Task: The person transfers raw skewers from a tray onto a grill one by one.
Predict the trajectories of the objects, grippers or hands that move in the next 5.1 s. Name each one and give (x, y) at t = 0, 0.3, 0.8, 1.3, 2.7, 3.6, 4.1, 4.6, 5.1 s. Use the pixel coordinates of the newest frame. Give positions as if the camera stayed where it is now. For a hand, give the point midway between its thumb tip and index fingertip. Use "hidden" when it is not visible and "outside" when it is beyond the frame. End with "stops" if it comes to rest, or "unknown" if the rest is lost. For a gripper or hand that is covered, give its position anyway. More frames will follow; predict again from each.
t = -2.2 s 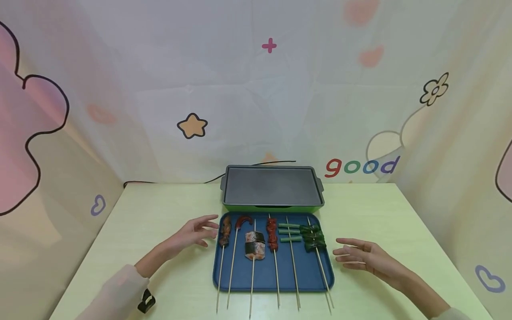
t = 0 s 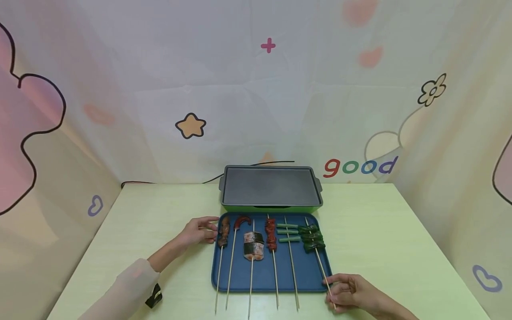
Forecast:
dark green pepper skewer: (313, 241) (318, 239) (308, 228) (307, 201) (307, 188) stops
right hand: (323, 282) (326, 281) (324, 273) (315, 243) (314, 219) (308, 272) (300, 284) stops

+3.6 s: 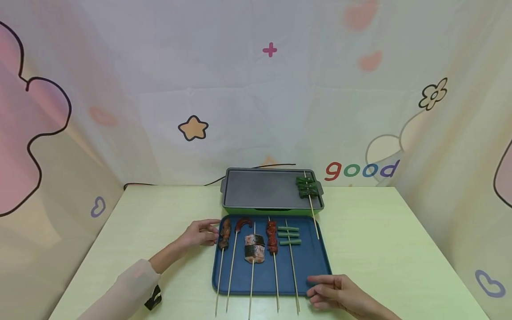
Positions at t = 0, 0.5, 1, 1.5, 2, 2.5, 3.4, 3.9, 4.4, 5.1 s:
green bean skewer: (289, 239) (289, 239) (289, 239) (289, 239) (290, 233) (282, 228) (288, 191) stops
right hand: (309, 274) (301, 287) (297, 288) (299, 289) (303, 288) (301, 285) (290, 233) (291, 231) (292, 229) (295, 241)

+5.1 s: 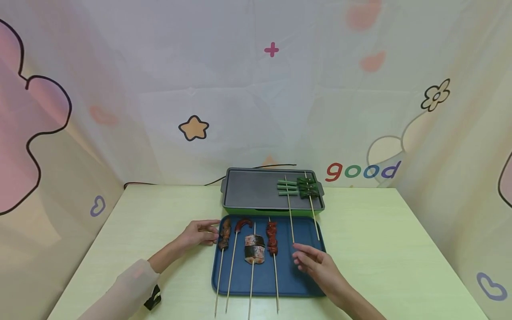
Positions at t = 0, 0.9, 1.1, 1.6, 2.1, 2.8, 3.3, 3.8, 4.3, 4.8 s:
red meat skewer: (272, 240) (272, 240) (272, 240) (273, 240) (272, 239) (272, 208) (270, 194) (272, 190) stops
right hand: (295, 242) (283, 288) (281, 288) (279, 286) (282, 286) (275, 257) (270, 230) (274, 226) (276, 225) (294, 250)

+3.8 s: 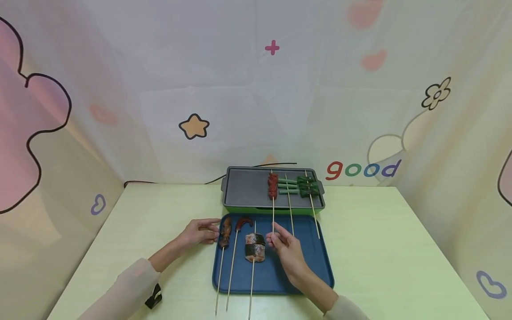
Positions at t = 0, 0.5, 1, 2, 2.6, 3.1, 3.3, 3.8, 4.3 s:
brown meat skewer: (225, 236) (225, 236) (225, 236) (225, 236) (225, 236) (225, 234) (223, 235) (204, 209) (223, 182)
left hand: (225, 222) (225, 222) (225, 223) (221, 252) (224, 278) (224, 279) (221, 279) (215, 253) (227, 225)
right hand: (274, 224) (277, 224) (295, 249) (321, 229) stops

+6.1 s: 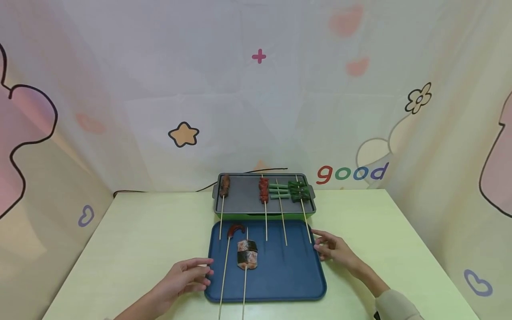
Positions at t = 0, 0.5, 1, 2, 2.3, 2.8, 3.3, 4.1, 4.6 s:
curved red tentacle skewer: (230, 234) (230, 234) (231, 233) (234, 223) (236, 211) (236, 178) (236, 172) (236, 181) (235, 181)
left hand: (218, 258) (220, 289) (226, 291) (227, 288) (231, 279) (238, 241) (237, 221) (235, 218) (233, 222)

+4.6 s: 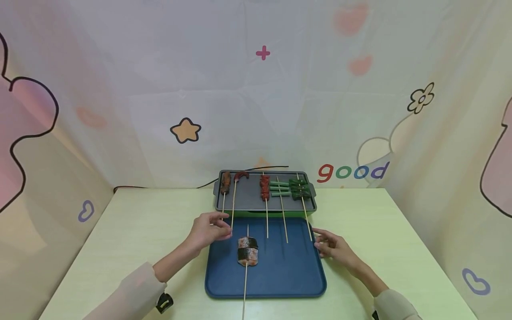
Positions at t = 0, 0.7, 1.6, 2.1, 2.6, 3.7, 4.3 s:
seaweed-wrapped fish cake skewer: (248, 252) (248, 252) (248, 250) (248, 250) (250, 234) (250, 192) (250, 190)
left hand: (234, 219) (240, 279) (249, 287) (248, 287) (245, 278) (249, 224) (249, 218)

